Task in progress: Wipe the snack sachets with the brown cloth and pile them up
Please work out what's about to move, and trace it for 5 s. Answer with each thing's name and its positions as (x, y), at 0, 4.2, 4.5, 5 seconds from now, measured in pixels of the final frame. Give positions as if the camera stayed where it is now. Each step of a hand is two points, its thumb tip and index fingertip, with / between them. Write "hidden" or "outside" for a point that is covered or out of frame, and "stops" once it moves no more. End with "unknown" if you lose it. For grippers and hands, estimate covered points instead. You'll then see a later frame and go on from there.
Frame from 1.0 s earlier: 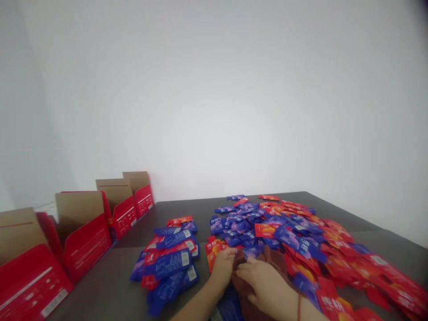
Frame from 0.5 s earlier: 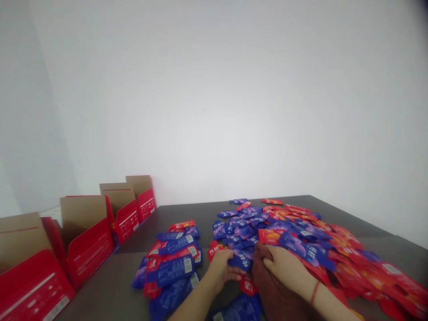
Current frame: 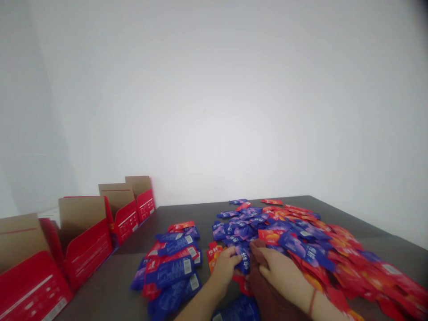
brown cloth: (269, 290) (286, 297) (287, 291) (287, 258)
blue snack sachet: (242, 259) (182, 244) stops
blue snack sachet: (235, 312) (235, 312) (246, 315) (258, 266)
left hand: (245, 258)/(247, 256) (183, 257)/(184, 255) outside/(234, 304) (251, 269)/(251, 264)
right hand: (265, 269)/(253, 257) (284, 262)/(271, 248) (289, 254)/(277, 239) (299, 249)/(285, 229)

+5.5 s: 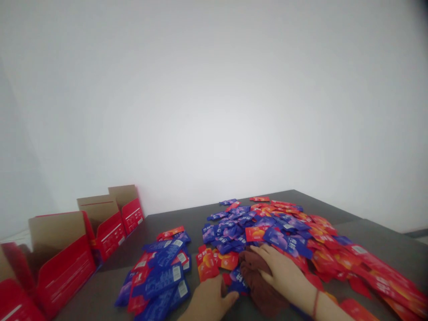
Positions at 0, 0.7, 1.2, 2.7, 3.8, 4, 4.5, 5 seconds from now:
brown cloth: (261, 284) (248, 282) (248, 281) (267, 273) (244, 279) (256, 281) (253, 284) (253, 281)
blue snack sachet: (237, 282) hidden hidden (237, 260) (240, 258) (236, 270) (177, 247) (185, 254)
left hand: (234, 294)/(225, 296) (241, 274)/(241, 285) (239, 277)/(240, 283) (218, 265)/(226, 261) (236, 275)/(238, 259) (235, 279)/(239, 261) (171, 243)/(178, 236) (206, 271)/(212, 250)
right hand: (266, 273)/(250, 251) (248, 299)/(234, 284) (248, 299)/(233, 275) (267, 257)/(258, 250) (254, 289)/(236, 270) (261, 274)/(247, 263) (263, 285)/(247, 278) (262, 285)/(244, 273)

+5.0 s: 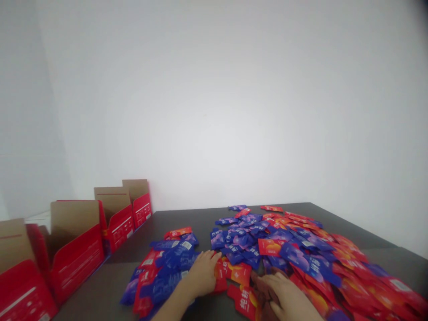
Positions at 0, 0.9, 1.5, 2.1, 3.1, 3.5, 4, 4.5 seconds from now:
brown cloth: (266, 299) (267, 297) (275, 293) (260, 291) (273, 295) (267, 294) (262, 289) (266, 295)
blue snack sachet: (193, 260) (203, 281) stops
red snack sachet: (220, 275) (226, 277) (235, 250) hidden (250, 292) (247, 291) (244, 287) (244, 282)
left hand: (213, 279)/(221, 256) (220, 295)/(220, 262) (224, 259)/(224, 259) (250, 308)/(257, 298) (242, 305)/(251, 298) (240, 302)/(251, 293) (240, 305)/(253, 292) (237, 296)/(247, 287)
right hand: (277, 306)/(256, 288) (278, 304)/(256, 286) (283, 281)/(265, 259) (263, 314)/(245, 295) (283, 294)/(268, 289) (275, 300)/(260, 292) (268, 297)/(248, 280) (272, 307)/(256, 299)

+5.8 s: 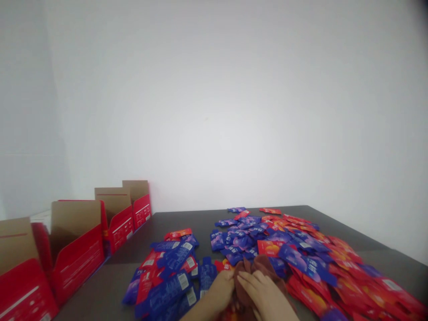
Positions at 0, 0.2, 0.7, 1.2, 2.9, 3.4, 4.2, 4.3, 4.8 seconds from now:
brown cloth: (253, 284) (267, 290) (266, 287) (266, 287) (281, 305) (284, 290) (272, 300) (269, 307) (274, 309)
blue snack sachet: (207, 276) (207, 276) (207, 276) (207, 276) (257, 294) (269, 294) (259, 314) (257, 313) (251, 312)
red snack sachet: (245, 279) (245, 278) (239, 269) hidden (173, 262) stops
left hand: (245, 275)/(247, 290) (239, 270)/(239, 283) (229, 257)/(227, 269) unknown
right hand: (262, 303)/(239, 279) (272, 291)/(255, 279) (267, 301)/(252, 292) (271, 304)/(255, 294) (286, 285)/(265, 266) (289, 268)/(269, 248) outside/(252, 318) outside outside/(254, 308)

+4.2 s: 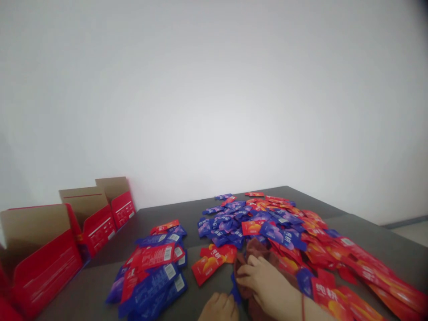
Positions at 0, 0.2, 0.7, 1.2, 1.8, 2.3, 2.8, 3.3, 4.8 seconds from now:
blue snack sachet: (236, 289) (235, 289) (231, 289) (234, 274) (230, 273) (230, 271) (228, 272) (223, 277) (227, 276)
left hand: (235, 305)/(234, 310) (235, 306)/(235, 311) (238, 310)/(237, 295) (235, 280)/(233, 275) (238, 293)/(234, 260) (234, 292)/(230, 256) (236, 293)/(231, 251) (237, 293)/(233, 252) (238, 292)/(234, 254)
right hand: (248, 292)/(236, 290) (240, 302)/(234, 301) (242, 296)/(238, 282) (258, 286)/(241, 278) (255, 294)/(242, 294) (260, 278)/(247, 272) (262, 280)/(252, 285) (257, 294)/(240, 288) (247, 274)/(242, 276)

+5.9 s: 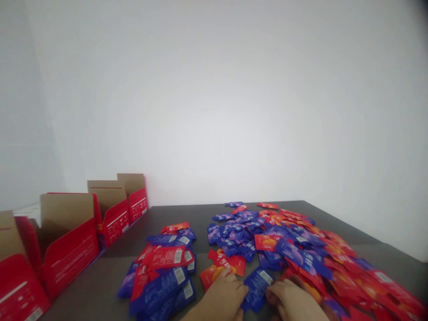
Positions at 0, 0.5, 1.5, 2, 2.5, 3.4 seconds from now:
brown cloth: (281, 299) (277, 303) (259, 291) (274, 293) (275, 294) (270, 295)
blue snack sachet: (256, 289) (256, 289) (237, 289) (246, 293) stops
left hand: (243, 320)/(250, 296) (240, 302)/(247, 288) (232, 298)/(236, 292) stops
right hand: (271, 301)/(266, 295) (281, 290)/(264, 287) (248, 305)/(239, 302) (267, 306)/(256, 296) (264, 308)/(250, 293) (261, 310)/(249, 297)

